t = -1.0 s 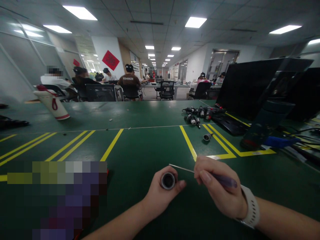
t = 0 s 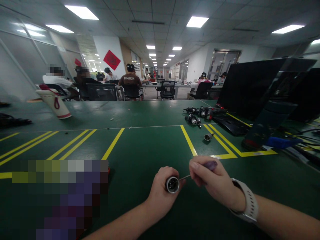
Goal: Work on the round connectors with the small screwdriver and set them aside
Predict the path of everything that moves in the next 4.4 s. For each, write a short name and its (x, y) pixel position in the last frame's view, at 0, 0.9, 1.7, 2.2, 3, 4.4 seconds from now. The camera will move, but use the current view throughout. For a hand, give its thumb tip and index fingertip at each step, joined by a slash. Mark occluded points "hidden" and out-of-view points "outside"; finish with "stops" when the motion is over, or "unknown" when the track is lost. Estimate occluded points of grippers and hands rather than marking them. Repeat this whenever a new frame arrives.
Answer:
small screwdriver with purple handle: (199, 171) (195, 167) (176, 175) (208, 149) (218, 141) hidden
round metal connector: (172, 185) (172, 184) (172, 181) (198, 144) (214, 142) (215, 141)
left hand: (183, 181)/(178, 185) (185, 184)/(179, 187) (181, 186)/(180, 174) (176, 176)/(171, 156) (178, 179)/(179, 163) (180, 181)/(183, 171)
right hand: (189, 163)/(194, 181) (191, 153)/(194, 169) (174, 192)/(170, 192) (201, 150)/(197, 150) (213, 141)/(212, 140) unknown

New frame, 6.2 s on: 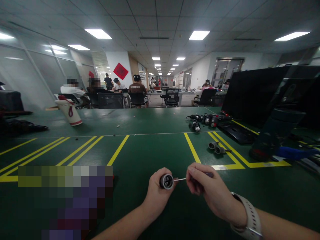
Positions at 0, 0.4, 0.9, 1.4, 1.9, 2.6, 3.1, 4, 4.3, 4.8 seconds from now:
small screwdriver with purple handle: (195, 177) (196, 182) (195, 177) (193, 177) (193, 178) (197, 182) (196, 178) (198, 176) (200, 183) (197, 177)
round metal connector: (167, 181) (167, 182) (167, 182) (167, 181) (167, 181) (169, 183) (169, 183) (173, 185) stops
left hand: (178, 181)/(172, 184) (176, 181)/(171, 185) (177, 180)/(170, 184) (179, 182)/(172, 184) (179, 181)/(172, 184) (180, 183)/(173, 186) (181, 183)/(175, 185) (181, 187)/(177, 186) (180, 186)/(177, 186) (177, 184)/(176, 188)
right hand: (186, 168)/(187, 182) (185, 172)/(188, 188) (187, 167)/(189, 181) (188, 166)/(189, 179) (187, 169)/(187, 182) (186, 173)/(190, 190) (188, 167)/(190, 182) (188, 165)/(193, 185) (187, 171)/(195, 193) (187, 165)/(192, 185)

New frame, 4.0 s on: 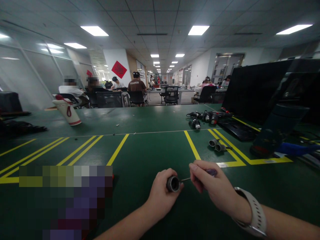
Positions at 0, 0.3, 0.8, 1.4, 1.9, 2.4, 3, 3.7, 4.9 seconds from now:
small screwdriver with purple handle: (199, 175) (201, 182) (198, 176) (198, 184) (199, 191) (200, 176) (200, 180) (199, 174) (199, 173)
round metal connector: (173, 184) (172, 184) (172, 186) (172, 184) (174, 187) (178, 194) (175, 189) (177, 192) (173, 184)
left hand: (182, 186)/(178, 185) (181, 184)/(177, 185) (178, 183)/(177, 187) (178, 185)/(176, 186) (180, 188)/(178, 189) (185, 196)/(185, 195) (182, 191)/(182, 190) (183, 194)/(183, 195) (183, 186)/(178, 187)
right hand: (188, 164)/(194, 184) (188, 170)/(195, 192) (187, 164)/(193, 184) (189, 174)/(195, 195) (185, 184)/(197, 203) (186, 167)/(196, 187) (186, 170)/(195, 190) (187, 162)/(194, 182) (190, 161)/(195, 180)

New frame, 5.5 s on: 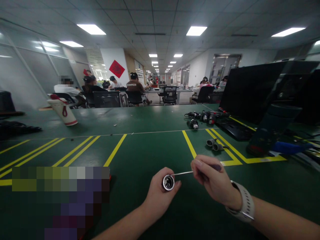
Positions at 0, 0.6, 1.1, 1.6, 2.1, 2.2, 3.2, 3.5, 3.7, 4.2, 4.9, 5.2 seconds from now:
small screwdriver with purple handle: (198, 171) (177, 183) (205, 163) (211, 147) hidden hidden (223, 148) (228, 150) (232, 154) (182, 174) (194, 176) (198, 171)
round metal connector: (217, 147) (217, 147) (217, 147) (217, 147) (217, 147) (217, 147) (219, 148) (222, 152) (226, 152) (171, 185) (178, 185) (168, 178)
round metal connector: (169, 183) (173, 190) (197, 161) (207, 150) (212, 153) stops
left hand: (180, 183)/(175, 183) (181, 201)/(184, 179) (179, 190)/(176, 162) (179, 191)/(182, 170) (193, 217)/(199, 214) (192, 218)/(198, 214) (194, 216)/(197, 215) (193, 216)/(198, 216) (191, 208)/(197, 211) (182, 186)/(179, 167) (175, 186)/(180, 185) (170, 183)/(180, 177)
right hand: (194, 160)/(196, 177) (173, 204)/(171, 198) (201, 169)/(195, 169) (210, 155)/(207, 154) (227, 153)/(222, 151) (227, 153)/(222, 151) (218, 148)/(217, 144) (222, 150)/(221, 147) (227, 156)/(223, 149) (183, 194)/(170, 177) (186, 175)/(186, 175) (194, 167)/(191, 173)

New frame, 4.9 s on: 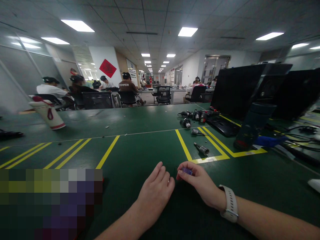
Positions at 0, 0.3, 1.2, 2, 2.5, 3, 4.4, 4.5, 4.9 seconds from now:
small screwdriver with purple handle: (185, 172) (188, 167) (187, 178) (189, 179) (194, 214) (195, 219) (190, 194) (189, 193) (187, 200)
round metal connector: (168, 181) (159, 175) (162, 198) (163, 197) (162, 202) (162, 203) (161, 198) stops
left hand: (168, 183)/(173, 182) (163, 181)/(173, 175) (158, 207)/(165, 186) (163, 204)/(166, 186) (167, 200)/(168, 191) (166, 201)/(169, 195) (163, 197)/(166, 187) (163, 198)/(166, 188) (164, 199)/(167, 189)
right hand: (177, 172)/(177, 172) (184, 164)/(182, 170) (179, 179)/(183, 191) (187, 174)/(186, 182) (185, 216)/(179, 219) (183, 221)/(179, 227) (183, 202)/(195, 215) (182, 202)/(194, 215) (181, 211)/(192, 223)

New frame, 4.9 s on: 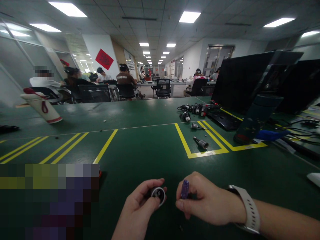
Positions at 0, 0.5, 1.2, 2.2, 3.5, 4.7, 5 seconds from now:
small screwdriver with purple handle: (184, 195) (189, 182) (195, 185) (195, 221) (193, 216) (179, 216) (178, 217)
round metal connector: (158, 196) (161, 199) (162, 198) (163, 199) (162, 198) (162, 190) (161, 194)
left hand: (161, 194)/(164, 184) (164, 195)/(166, 186) (172, 205)/(167, 186) (166, 202)/(164, 189) (164, 198)/(167, 184) (163, 193)/(161, 180) (162, 192)/(162, 189)
right hand: (177, 205)/(188, 218) (179, 186)/(185, 198) (188, 187)/(188, 196) (181, 225)/(178, 227) (181, 219)/(174, 223) (181, 229)/(180, 231) (177, 229)/(176, 228)

